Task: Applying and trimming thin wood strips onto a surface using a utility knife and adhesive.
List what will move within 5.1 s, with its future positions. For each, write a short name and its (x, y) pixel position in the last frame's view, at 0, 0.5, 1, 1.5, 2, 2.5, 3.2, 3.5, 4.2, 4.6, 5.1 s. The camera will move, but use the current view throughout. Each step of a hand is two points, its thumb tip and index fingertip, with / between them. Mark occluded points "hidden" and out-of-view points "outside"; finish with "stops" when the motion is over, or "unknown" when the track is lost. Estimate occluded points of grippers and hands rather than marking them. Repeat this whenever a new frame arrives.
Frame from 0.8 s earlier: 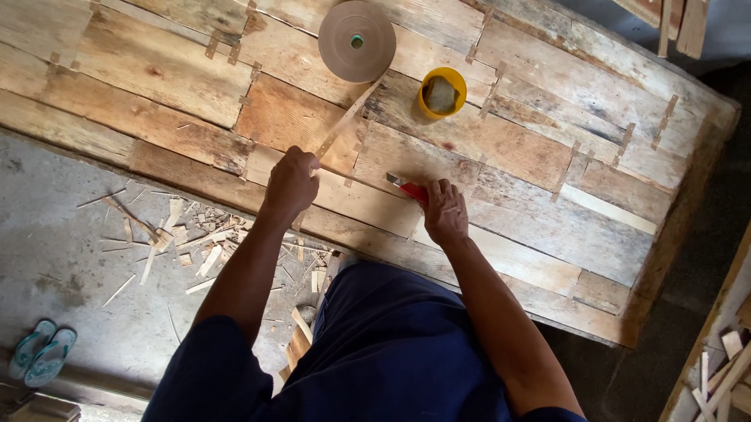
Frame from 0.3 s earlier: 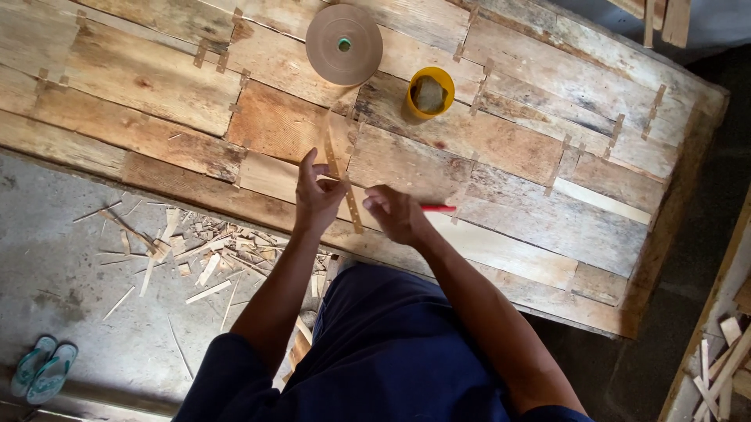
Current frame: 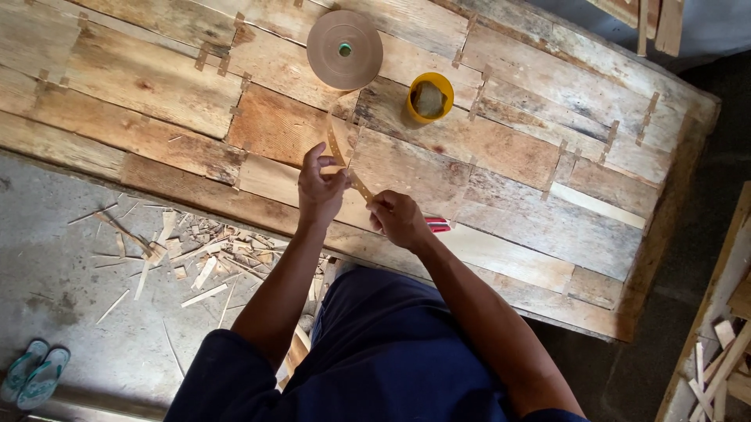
strip of brown paper tape: (361, 189) (396, 179) (400, 141) (419, 108) (433, 92) (424, 85) (457, 101) (441, 70) (459, 99) (428, 87) (452, 110)
left hand: (349, 169)/(322, 142) (331, 171)/(318, 176) (347, 152)/(320, 145) (414, 99)/(408, 110) (424, 85)/(420, 95) (429, 88)/(393, 71) (438, 90)/(386, 77) (416, 89)/(390, 78) (437, 88)/(388, 87) (426, 92)/(389, 84) (431, 87)/(386, 86)
right hand: (372, 205)/(371, 211) (412, 186)/(408, 186) (416, 158)/(422, 143) (430, 118)/(434, 114) (439, 98)/(441, 99) (447, 104)/(470, 94) (488, 117)/(503, 103) (465, 90)/(486, 82) (491, 116)/(505, 103) (455, 100)/(472, 91) (482, 120)/(499, 105)

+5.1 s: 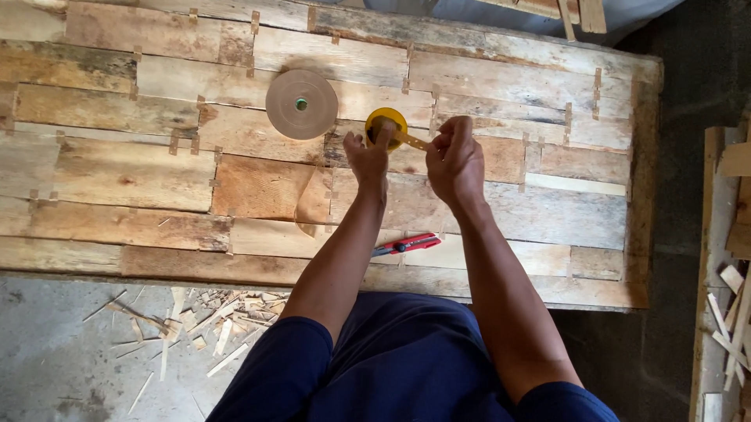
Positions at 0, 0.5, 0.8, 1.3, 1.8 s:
strip of brown paper tape: (410, 140) (403, 137) (399, 134) (381, 132) (366, 136)
left hand: (386, 123)/(348, 130) (383, 128)/(364, 108) (384, 132)/(370, 122) (369, 134)/(355, 131) (355, 138)/(340, 134)
right hand: (437, 143)/(447, 127) (424, 130)/(439, 114) (426, 127)/(437, 106) (404, 168)/(377, 127) (408, 173)/(417, 113)

